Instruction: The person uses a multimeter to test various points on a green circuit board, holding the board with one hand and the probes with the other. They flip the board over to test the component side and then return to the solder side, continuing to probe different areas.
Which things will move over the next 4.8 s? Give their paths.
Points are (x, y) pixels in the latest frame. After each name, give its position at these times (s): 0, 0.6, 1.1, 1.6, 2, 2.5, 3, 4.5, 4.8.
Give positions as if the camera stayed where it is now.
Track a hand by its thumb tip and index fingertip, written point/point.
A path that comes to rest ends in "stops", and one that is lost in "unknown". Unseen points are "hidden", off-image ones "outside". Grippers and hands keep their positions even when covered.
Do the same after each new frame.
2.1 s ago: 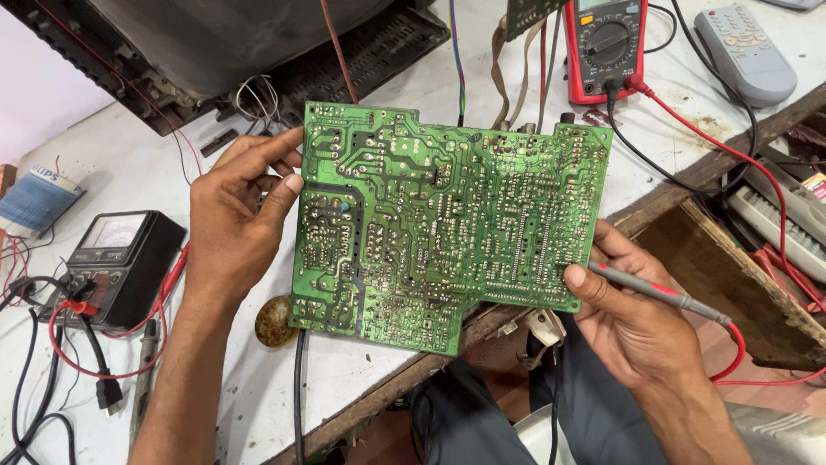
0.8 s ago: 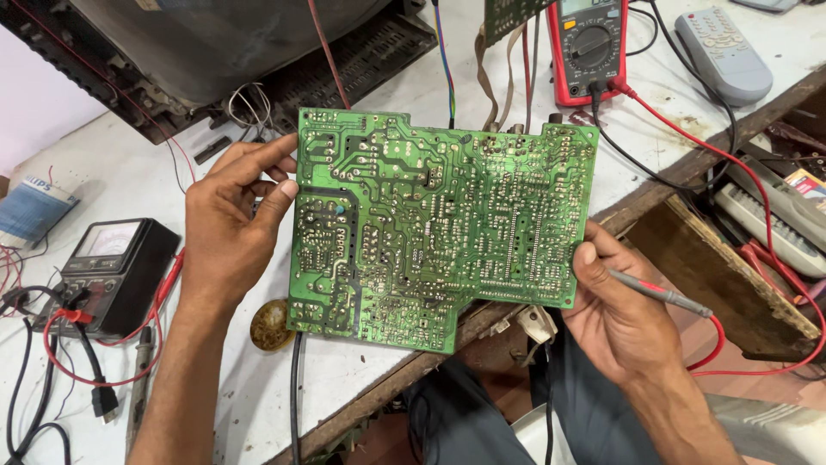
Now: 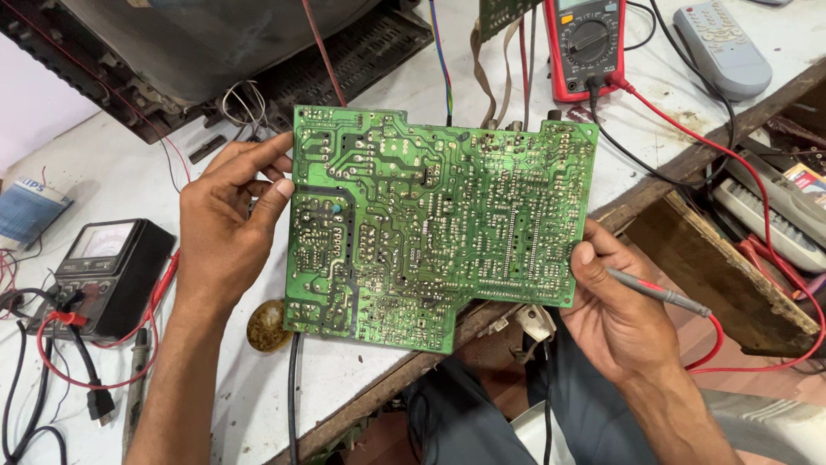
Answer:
red and grey multimeter probe: (648, 287) (648, 288) (648, 288) (650, 287) (648, 286) (648, 286) (658, 291) (638, 366) (635, 364)
right hand: (584, 246)/(552, 215) (583, 247)/(552, 218) (584, 246)/(553, 217) (583, 246)/(553, 217) (582, 247)/(554, 218) (584, 246)/(555, 218) (587, 253)/(562, 219) (590, 301)/(597, 281) (584, 303)/(593, 285)

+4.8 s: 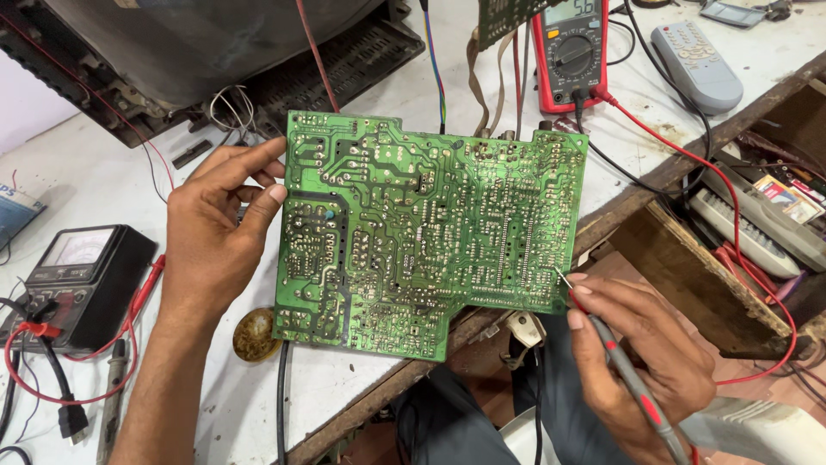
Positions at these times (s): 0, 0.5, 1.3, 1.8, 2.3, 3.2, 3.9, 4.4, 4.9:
red and grey multimeter probe: (625, 367) (617, 368) (596, 341) (597, 342) (597, 341) (601, 340) (616, 362) stops
right hand: (575, 308)/(583, 290) (575, 311)/(583, 295) (562, 301)/(563, 286) (563, 302)/(566, 288) (566, 302)/(568, 286) (573, 299)/(575, 281) (576, 306)/(584, 289) stops

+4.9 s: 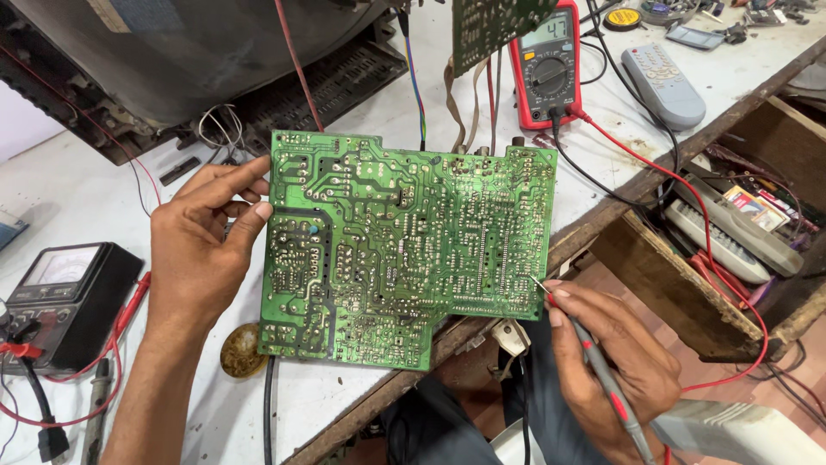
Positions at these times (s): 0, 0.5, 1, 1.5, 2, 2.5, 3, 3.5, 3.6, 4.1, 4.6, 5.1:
red and grey multimeter probe: (599, 366) (587, 354) stops

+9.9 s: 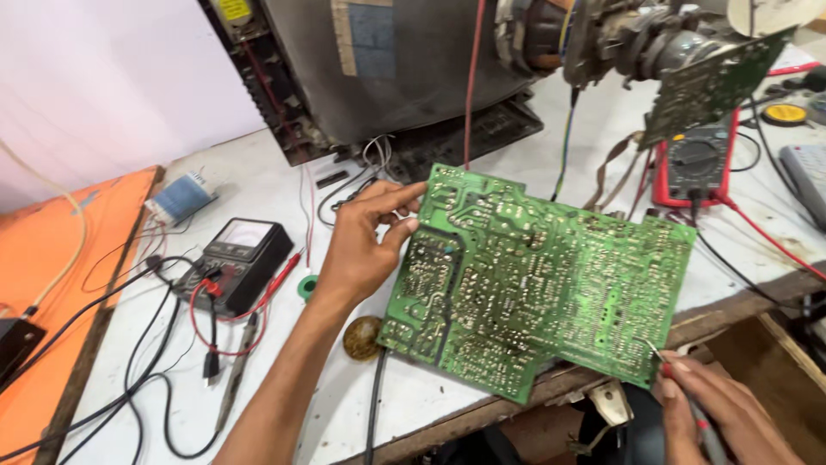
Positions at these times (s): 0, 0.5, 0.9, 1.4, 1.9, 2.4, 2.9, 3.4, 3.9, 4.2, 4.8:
green circuit board: (536, 282) (558, 283) (558, 283) (558, 283) (538, 279) (536, 284) (531, 281) (552, 271) (607, 272) (607, 347) (577, 318)
red and grey multimeter probe: (705, 430) (748, 416) (747, 437) (717, 453) (711, 444) (748, 434) (768, 343) (820, 308) outside outside (759, 379)
left hand: (416, 224)/(428, 185) (314, 194)/(334, 104) (181, 172)/(118, 52) (461, 129)/(421, 125) (437, 183)/(437, 165) (441, 188)/(440, 170) (439, 189)/(440, 170) (436, 181)/(436, 159) (442, 291)/(432, 296) (464, 410)/(462, 430) (468, 394)/(479, 389)
right hand: (666, 386)/(679, 363) (728, 406)/(730, 372) outside/(739, 425) (678, 456)/(669, 425) (676, 442)/(675, 415) (668, 379)/(698, 335) (669, 300)/(697, 247) (696, 283)/(728, 234) (776, 273)/outside (785, 347)/outside (711, 350)/(743, 348)

